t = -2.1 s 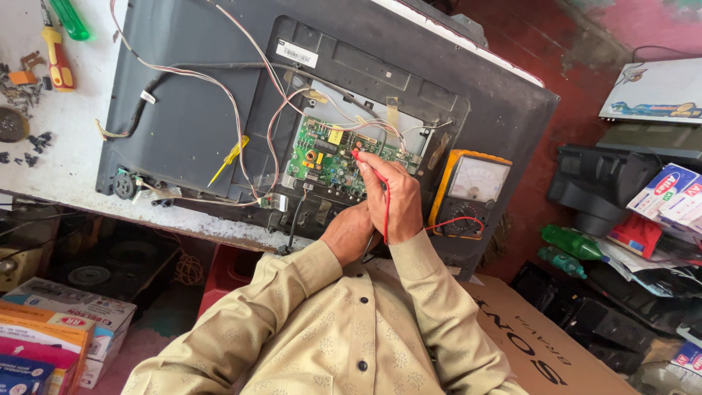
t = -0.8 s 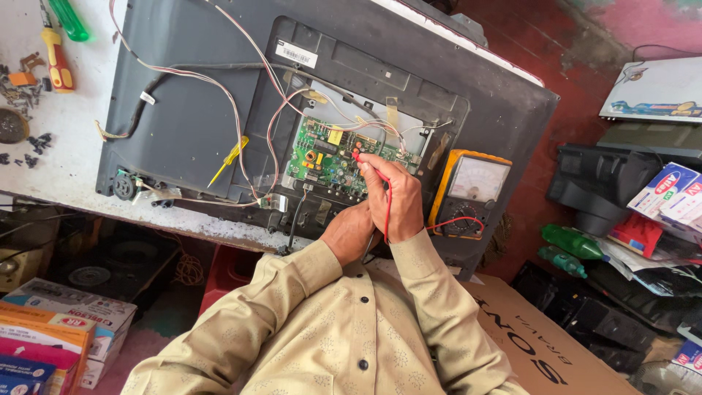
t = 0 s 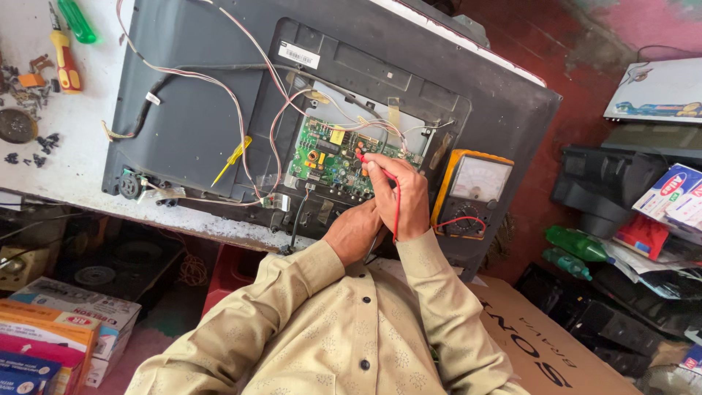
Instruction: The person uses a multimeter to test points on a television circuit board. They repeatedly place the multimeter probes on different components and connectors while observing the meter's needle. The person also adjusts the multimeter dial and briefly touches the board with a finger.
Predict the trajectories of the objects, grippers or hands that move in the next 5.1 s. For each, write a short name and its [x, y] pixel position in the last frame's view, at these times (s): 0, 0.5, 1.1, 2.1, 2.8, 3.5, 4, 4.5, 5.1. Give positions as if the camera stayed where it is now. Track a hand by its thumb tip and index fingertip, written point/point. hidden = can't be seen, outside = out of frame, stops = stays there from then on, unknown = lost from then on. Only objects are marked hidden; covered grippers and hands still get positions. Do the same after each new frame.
red multimeter probe: [374, 166] [367, 165] [364, 167] [365, 166] [366, 165] [367, 170] [368, 171] [371, 171] [357, 172]
left hand: [387, 227]/[393, 209] [385, 231]/[389, 216] [386, 230]/[388, 216] [383, 232]/[387, 215] [383, 232]/[387, 214] [382, 233]/[386, 215] [381, 229]/[387, 220] [384, 230]/[390, 214] [392, 225]/[414, 201]
right hand: [371, 164]/[368, 154] [363, 166]/[360, 155] [359, 166]/[357, 158] [360, 165]/[357, 153] [363, 164]/[360, 154] [363, 169]/[360, 159] [362, 169]/[359, 159] [364, 168]/[361, 156] [372, 186]/[361, 159]

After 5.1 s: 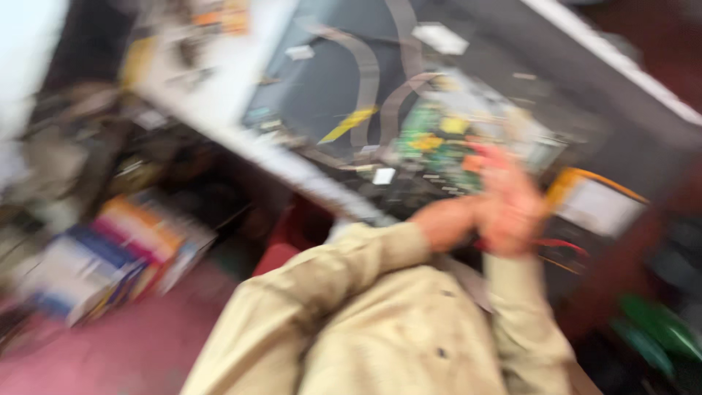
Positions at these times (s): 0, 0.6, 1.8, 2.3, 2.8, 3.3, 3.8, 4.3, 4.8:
red multimeter probe: [483, 157] [483, 228] [514, 235] [520, 226] [514, 228] [516, 225] [521, 223] [559, 144] [534, 137]
black multimeter probe: hidden [472, 248] [488, 242] [500, 236] [494, 237] [497, 235] [501, 234] [530, 160] [515, 150]
left hand: [493, 222]/[526, 204] [475, 267]/[479, 236] [387, 196]/[380, 204] [387, 201]/[380, 211] [392, 199]/[387, 206] [392, 198]/[388, 212] [395, 201]/[391, 209] [396, 202]/[395, 190] [401, 195]/[395, 199]
right hand: [495, 174]/[491, 146] [473, 250]/[479, 240] [503, 251]/[503, 240] [510, 240]/[508, 230] [504, 242]/[503, 231] [507, 241]/[506, 229] [513, 238]/[512, 226] [530, 157]/[535, 143] [510, 154]/[511, 138]

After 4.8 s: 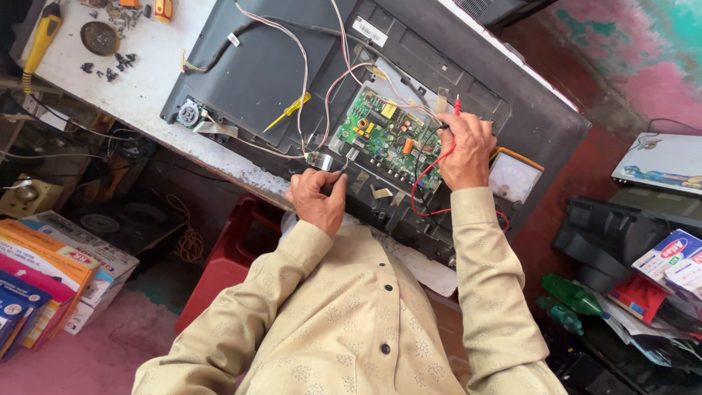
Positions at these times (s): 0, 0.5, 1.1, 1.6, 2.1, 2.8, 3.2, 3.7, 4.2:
red multimeter probe: [457, 112] [451, 112] [448, 113] [444, 116] [442, 121] [440, 172] [428, 178] [422, 172] [431, 172]
black multimeter probe: [443, 125] [440, 126] [436, 129] [432, 132] [430, 137] [427, 191] [419, 197] [414, 192] [418, 191]
left hand: [346, 177]/[340, 181] [345, 173]/[340, 175] [346, 171]/[342, 170] [347, 171]/[343, 171] [346, 169]/[343, 170] [297, 175]/[313, 147] [311, 170]/[330, 144] stops
right hand: [439, 129]/[439, 115] [434, 131]/[434, 120] [432, 132]/[431, 121] [429, 134]/[428, 123] [426, 138]/[425, 124] [424, 189]/[424, 180] [413, 195]/[413, 186] [406, 190]/[408, 181] [410, 189]/[412, 181]

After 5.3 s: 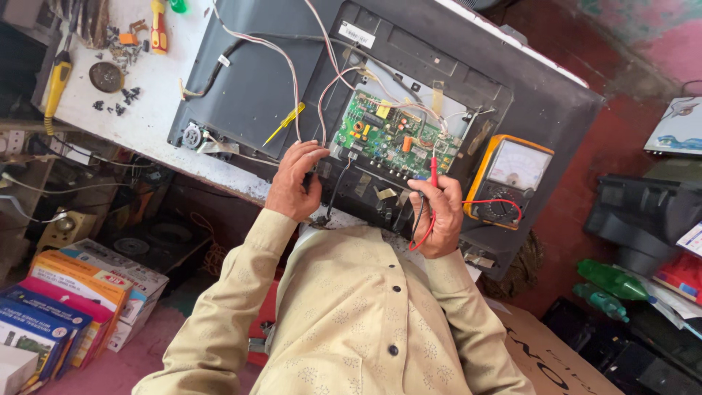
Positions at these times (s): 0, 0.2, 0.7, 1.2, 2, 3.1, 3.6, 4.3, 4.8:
red multimeter probe: [433, 172] [437, 175] [415, 186] [506, 176] [439, 136] [415, 137] [420, 134] [421, 138] [418, 126]
black multimeter probe: [420, 192] [424, 195] [393, 197] [420, 184] [414, 189] hidden hidden [410, 193] [410, 191]
left hand: [311, 176]/[325, 150] [330, 181]/[339, 157] [392, 208]/[394, 180] [430, 185]/[433, 171] [427, 185]/[431, 179] [423, 195]/[436, 176] [423, 197]/[430, 181] stops
right hand: [412, 192]/[414, 181] [414, 194]/[420, 182] [402, 205]/[402, 195] [504, 189]/[503, 174] [432, 133]/[430, 121] [407, 134]/[404, 122] [411, 130]/[408, 118] [415, 135]/[412, 124] [413, 124]/[411, 115]

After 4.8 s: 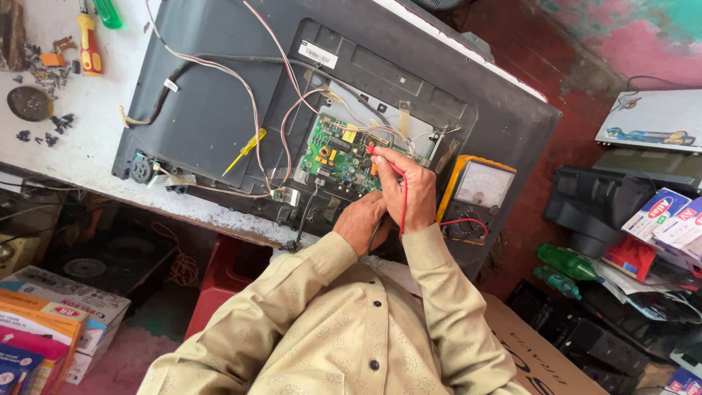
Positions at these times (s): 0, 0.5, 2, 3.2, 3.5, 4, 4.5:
red multimeter probe: [385, 160] [387, 160] [414, 186] [396, 186] [397, 186] [398, 187] [419, 190]
left hand: [392, 221]/[397, 206] [393, 221]/[406, 204] [398, 216]/[401, 207] [395, 218]/[399, 208] [395, 218]/[398, 209] [396, 219]/[400, 209] [376, 208]/[380, 195]
right hand: [379, 159]/[378, 149] [381, 157]/[380, 145] [409, 184]/[403, 177] [395, 186]/[388, 176] [394, 187]/[388, 176] [395, 186]/[389, 176] [416, 186]/[410, 176]

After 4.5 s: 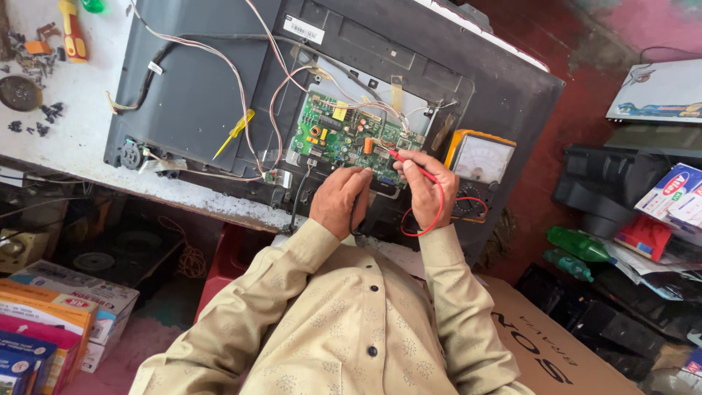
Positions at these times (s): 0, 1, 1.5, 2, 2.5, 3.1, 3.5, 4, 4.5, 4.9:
red multimeter probe: [411, 165] [389, 169] [388, 169] [389, 170] [435, 153] [402, 176] [401, 178] stops
black multimeter probe: [358, 200] [360, 175] [359, 175] [364, 179] [359, 191] [344, 236] [334, 243] [334, 252] [342, 251] [346, 249]
left hand: [368, 185]/[371, 171] [364, 183]/[367, 165] [364, 184]/[367, 165] [366, 184]/[368, 166] [364, 189]/[368, 170] [345, 237]/[353, 218] [332, 246]/[341, 232] [329, 256]/[335, 244] [336, 255]/[343, 245] [341, 253]/[348, 242]
right hand: [408, 161]/[402, 151] [387, 167]/[384, 158] [386, 167]/[381, 157] [387, 169]/[383, 158] [422, 169]/[425, 145] [389, 198]/[394, 163] [382, 196]/[393, 162] [376, 197]/[390, 162] stops

